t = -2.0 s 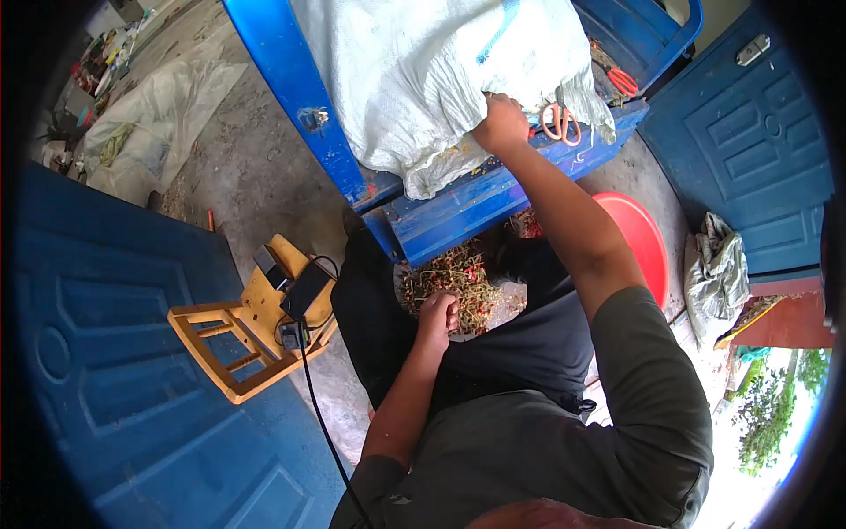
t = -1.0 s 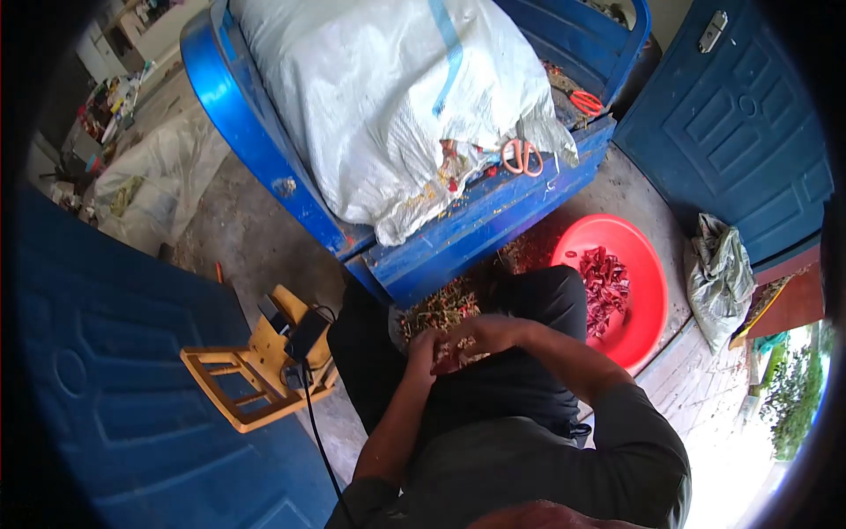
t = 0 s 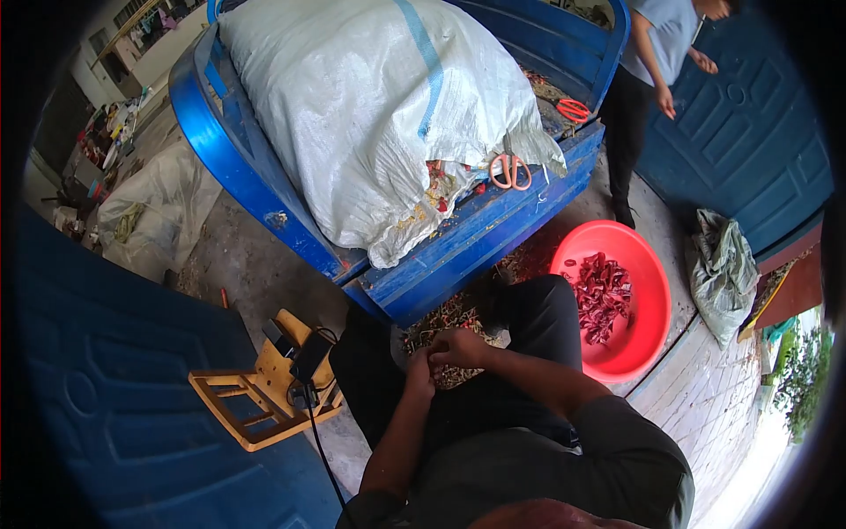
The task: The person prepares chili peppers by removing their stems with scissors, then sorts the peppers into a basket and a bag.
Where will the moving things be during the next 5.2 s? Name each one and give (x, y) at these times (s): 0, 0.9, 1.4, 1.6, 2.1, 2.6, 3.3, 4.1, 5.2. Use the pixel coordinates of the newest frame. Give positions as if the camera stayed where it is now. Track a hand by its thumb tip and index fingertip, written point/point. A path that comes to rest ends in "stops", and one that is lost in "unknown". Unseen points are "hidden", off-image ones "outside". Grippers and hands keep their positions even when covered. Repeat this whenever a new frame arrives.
dried red chili pepper: hidden hidden (447, 352) (450, 347) (454, 333) (440, 335) (463, 323) hidden hidden
left hand: (427, 348)/(435, 351) (440, 347)/(443, 353) (444, 350)/(446, 354) (449, 349)/(450, 352) (454, 339)/(452, 342) (439, 344)/(438, 346) (447, 347)/(450, 348) (438, 348)/(440, 347) (446, 344)/(457, 347)
right hand: (437, 361)/(437, 350) (443, 339)/(443, 344) (443, 337)/(446, 341) (449, 328)/(449, 336) (460, 315)/(461, 325) (466, 326)/(465, 319) (472, 313)/(472, 306) (435, 179)/(435, 172) (463, 373)/(454, 366)

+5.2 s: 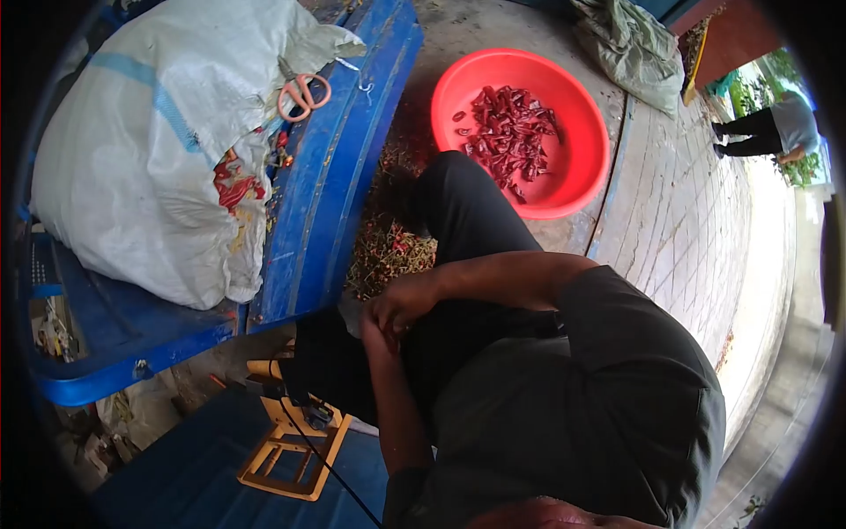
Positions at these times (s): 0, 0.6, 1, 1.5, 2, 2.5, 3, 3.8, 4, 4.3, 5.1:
pink-handled scissors: (295, 86) (295, 86) (295, 86) (295, 86) (295, 86) (295, 86) (295, 86) (295, 86) (295, 86) (292, 89) (404, 259)
dried red chili pepper: hidden hidden hidden hidden hidden (355, 290) (351, 300) (365, 306) (357, 299) stops
left hand: (370, 302)/(382, 296) (372, 288)/(388, 282) (372, 296)/(388, 297) (369, 295)/(381, 293) (373, 287)/(380, 285) (358, 295)/(362, 289) (355, 308)/(356, 305) (364, 306)/(366, 304) (362, 305)/(362, 303) (359, 305)/(359, 307) (359, 303)/(360, 296)
right hand: (396, 330)/(383, 328) (387, 301)/(391, 292) (387, 300)/(385, 292) (369, 297)/(372, 291) (374, 269)/(373, 264) (362, 242)/(365, 253) (367, 286)/(358, 278) (366, 306)/(358, 298) (313, 199)/(312, 192) (277, 113)/(294, 84) (406, 287)/(398, 270)

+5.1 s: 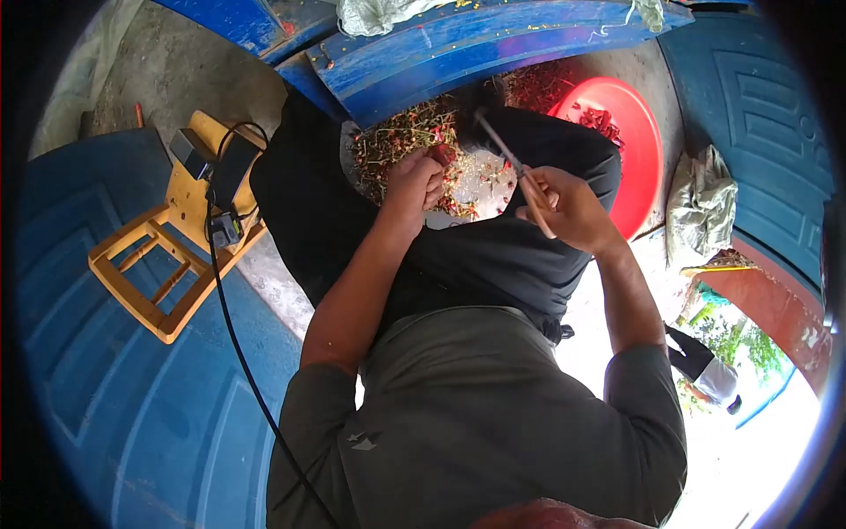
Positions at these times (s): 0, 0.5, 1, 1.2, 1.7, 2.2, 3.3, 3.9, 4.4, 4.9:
pink-handled scissors: (521, 175) (511, 173) (509, 168) (508, 166) (509, 163) (510, 158) (508, 148) (503, 157) (505, 156) (486, 160)
right hand: (526, 207)/(528, 183) (520, 196)/(526, 171) (519, 188)/(525, 166) (521, 183)/(526, 167) (522, 174)/(531, 171) (525, 167)/(528, 147) (520, 162)/(525, 137) (510, 178)/(518, 150) (516, 166)/(524, 142) (493, 171)/(502, 152)

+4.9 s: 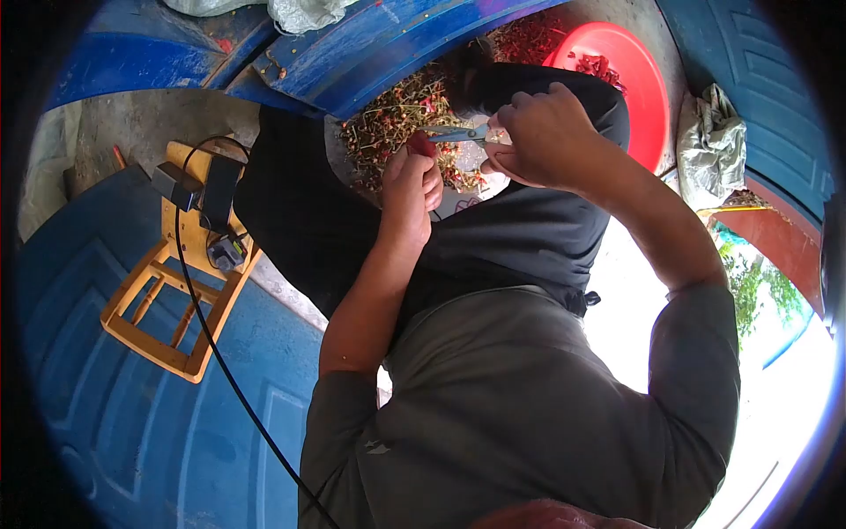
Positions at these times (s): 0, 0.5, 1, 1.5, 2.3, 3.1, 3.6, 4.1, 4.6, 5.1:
pink-handled scissors: (485, 135) (487, 132) (502, 117) (517, 107) (508, 177) (499, 155) (496, 157) (484, 171) (482, 174) (490, 157)
dried red chili pepper: (422, 144) (418, 132) (431, 128) (428, 137) (423, 138) (412, 135) (416, 141) (413, 138) stops
right hand: (495, 151)/(501, 127) (496, 150)/(504, 124) (517, 136)/(520, 106) (532, 127)/(541, 110) (518, 201)/(510, 213) (524, 130)/(509, 204) (511, 166)/(511, 197) (485, 207)/(489, 200) (482, 194)/(482, 212) (497, 168)/(512, 166)

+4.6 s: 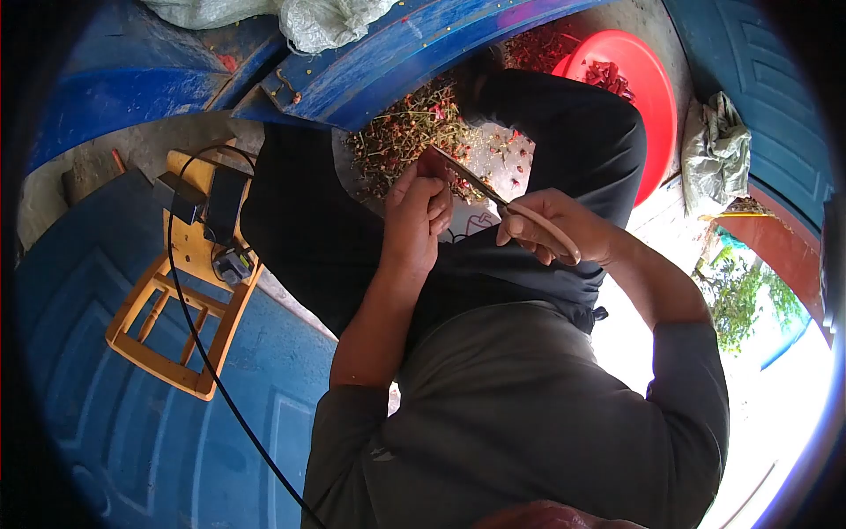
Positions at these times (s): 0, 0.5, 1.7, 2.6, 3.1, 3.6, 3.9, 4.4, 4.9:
pink-handled scissors: (505, 205) (511, 184) (496, 185) (492, 172) (592, 89) outside stops
dried red chili pepper: (434, 163) (435, 159) (440, 168) (439, 171) (445, 172) (436, 175) (449, 183) (672, 125) hidden
left hand: (437, 181)/(446, 175) (439, 180)/(445, 173) (442, 184)/(451, 179) (443, 186)/(449, 182) (448, 189)/(453, 180) (439, 194)/(444, 189) (445, 194)/(453, 184) (467, 217)/(472, 215) (441, 213)/(448, 212)
right hand: (506, 231)/(503, 244) (519, 199)/(533, 195) (496, 226)/(510, 197) (495, 208)/(510, 180) (581, 119)/(591, 120) unknown

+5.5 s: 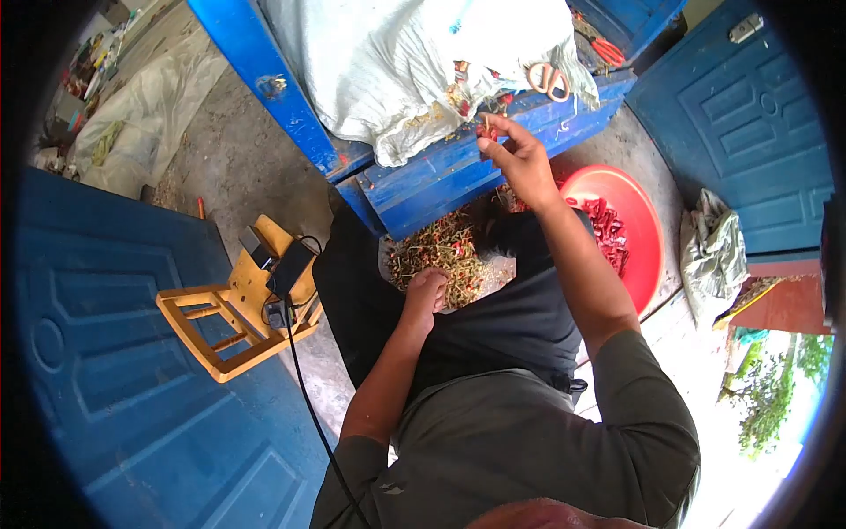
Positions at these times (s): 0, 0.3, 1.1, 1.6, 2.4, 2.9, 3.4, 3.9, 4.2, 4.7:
dried red chili pepper: (486, 134) (472, 279) (439, 280) (442, 273) (452, 263) (461, 250) (456, 252) (448, 260) (477, 248) hidden
left hand: (443, 278)/(446, 277) (443, 283)/(447, 282) (428, 273)/(436, 275) (435, 272)/(441, 264) (445, 265)/(452, 268) (453, 252)/(455, 249) (448, 255)/(451, 252) (437, 260)/(444, 255) (451, 259)/(459, 259) (454, 267)/(462, 269)
right hand: (480, 147)/(481, 128) (480, 270)/(473, 266) (439, 289)/(446, 279) (446, 261)/(444, 264) (463, 244)/(468, 247) (474, 225)/(468, 232) (467, 231)/(473, 234) (474, 241)/(471, 233) (493, 233)/(491, 223) (505, 152)/(503, 139)

